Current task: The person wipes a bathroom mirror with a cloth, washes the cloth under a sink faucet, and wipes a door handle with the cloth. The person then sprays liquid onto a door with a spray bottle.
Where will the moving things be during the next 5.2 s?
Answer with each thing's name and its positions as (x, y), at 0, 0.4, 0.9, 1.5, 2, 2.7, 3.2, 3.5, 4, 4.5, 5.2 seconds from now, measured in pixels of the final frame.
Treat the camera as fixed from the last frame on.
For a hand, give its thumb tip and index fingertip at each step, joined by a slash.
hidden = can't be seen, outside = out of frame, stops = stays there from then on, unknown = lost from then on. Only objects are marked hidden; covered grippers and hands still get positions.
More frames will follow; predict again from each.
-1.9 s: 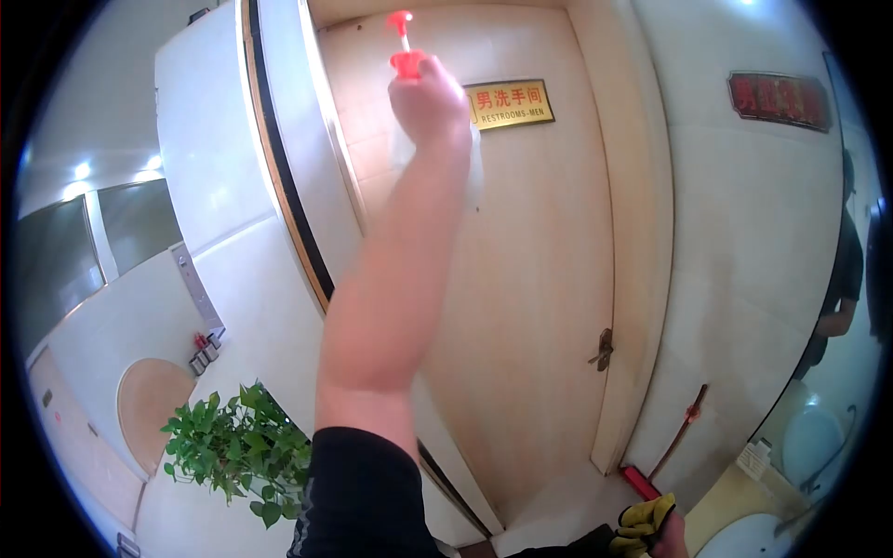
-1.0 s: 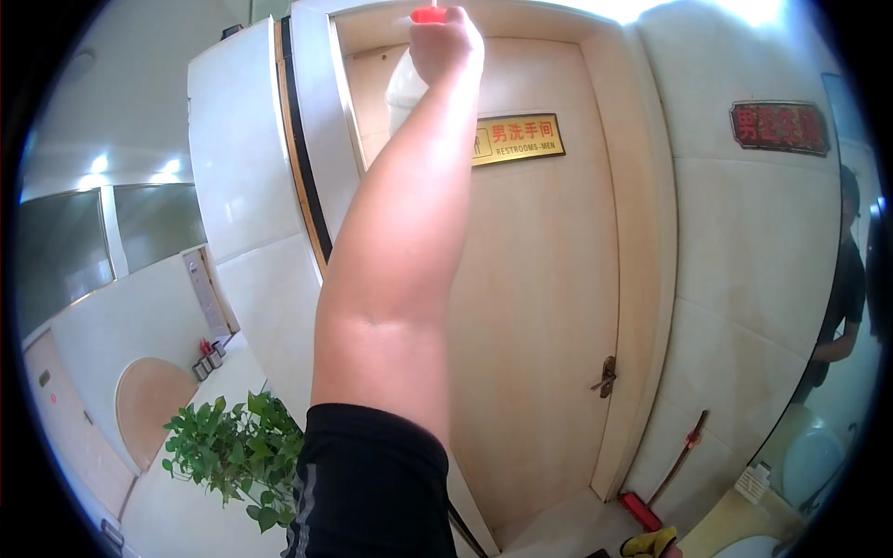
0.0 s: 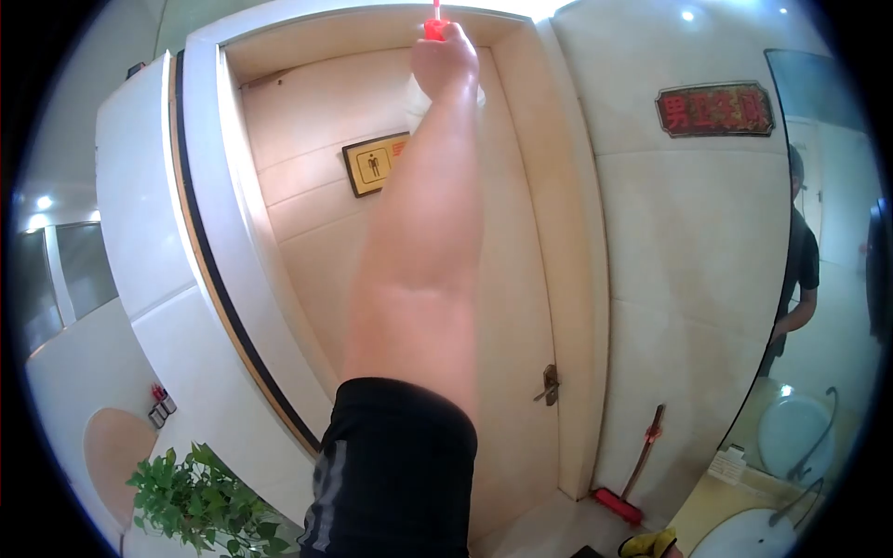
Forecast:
white spray bottle with red top: (444, 84) (487, 79) (522, 88) (532, 149) (542, 254) (550, 396) (544, 460) (542, 471) (495, 502) (513, 469) (477, 501)
yellow cleaning cloth: (647, 545) (663, 528) (667, 524) (651, 534) outside outside outside outside outside stops
left hand: (446, 28)/(446, 51) (482, 26)/(486, 44) (498, 29)/(510, 43) (490, 98)/(507, 105) (510, 204)/(518, 217) (530, 354)/(536, 366) (534, 423)/(537, 435) (537, 433)/(538, 447) (483, 489)/(489, 489) (494, 458)/(496, 460) (471, 485)/(476, 485)
right hand: (672, 530)/(647, 550) (682, 512)/(666, 527) (691, 503)/(669, 518) (684, 512)/(658, 528) (658, 539)/(639, 543) (659, 550)/(635, 557) outside outside (654, 549)/(635, 554) (650, 547)/(632, 553) (648, 543)/(632, 548)

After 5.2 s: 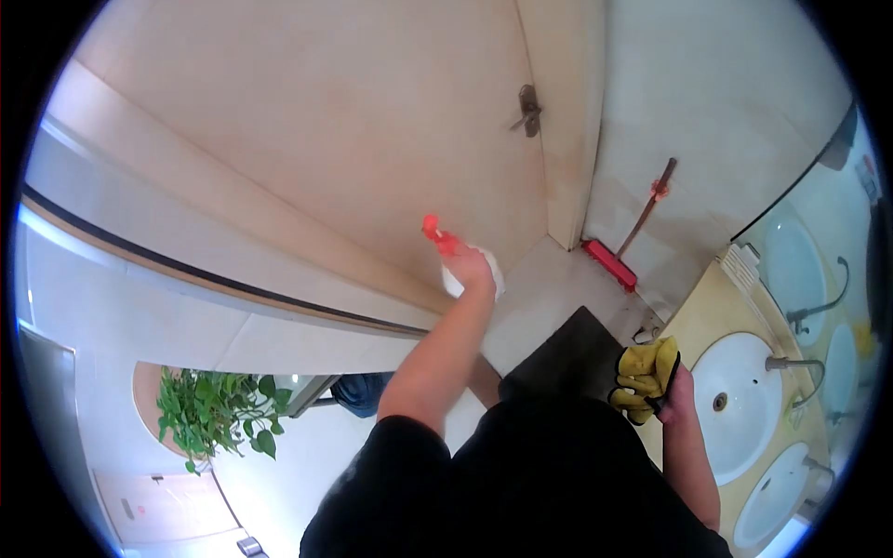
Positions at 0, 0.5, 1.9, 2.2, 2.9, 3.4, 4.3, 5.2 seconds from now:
white spray bottle with red top: (466, 265) (425, 265) hidden hidden hidden hidden (639, 4) (443, 431)
yellow cleaning cloth: (645, 379) (616, 361) (660, 399) (678, 424) (690, 410) (686, 361) (662, 369) (566, 447)
left hand: (455, 244)/(462, 244) (416, 262)/(421, 258) unknown
right hand: (671, 349)/(652, 349) (637, 326)/(617, 330) (697, 338)/(680, 371) (705, 388)/(688, 405) (727, 367)/(705, 369) (723, 338)/(687, 348) (685, 337)/(663, 345) (575, 415)/(556, 428)

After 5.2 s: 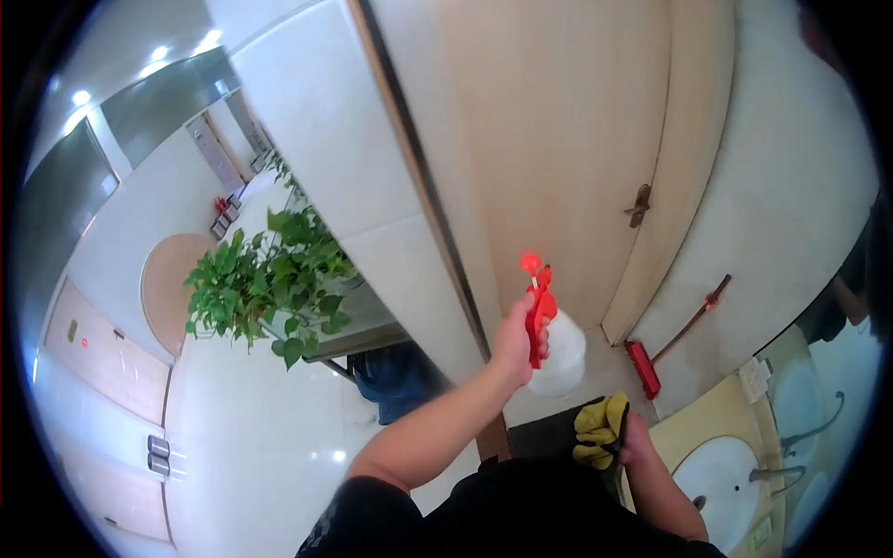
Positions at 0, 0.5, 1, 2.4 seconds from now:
white spray bottle with red top: (551, 339) (440, 257) outside (460, 453)
yellow cleaning cloth: (600, 431) (557, 488) (608, 509) (628, 467)
left hand: (528, 296)/(542, 321) (443, 223)/(463, 239) unknown
right hand: (616, 402)/(598, 410) (577, 462)/(551, 470) (623, 486)/(625, 508) (656, 437)/(633, 443)

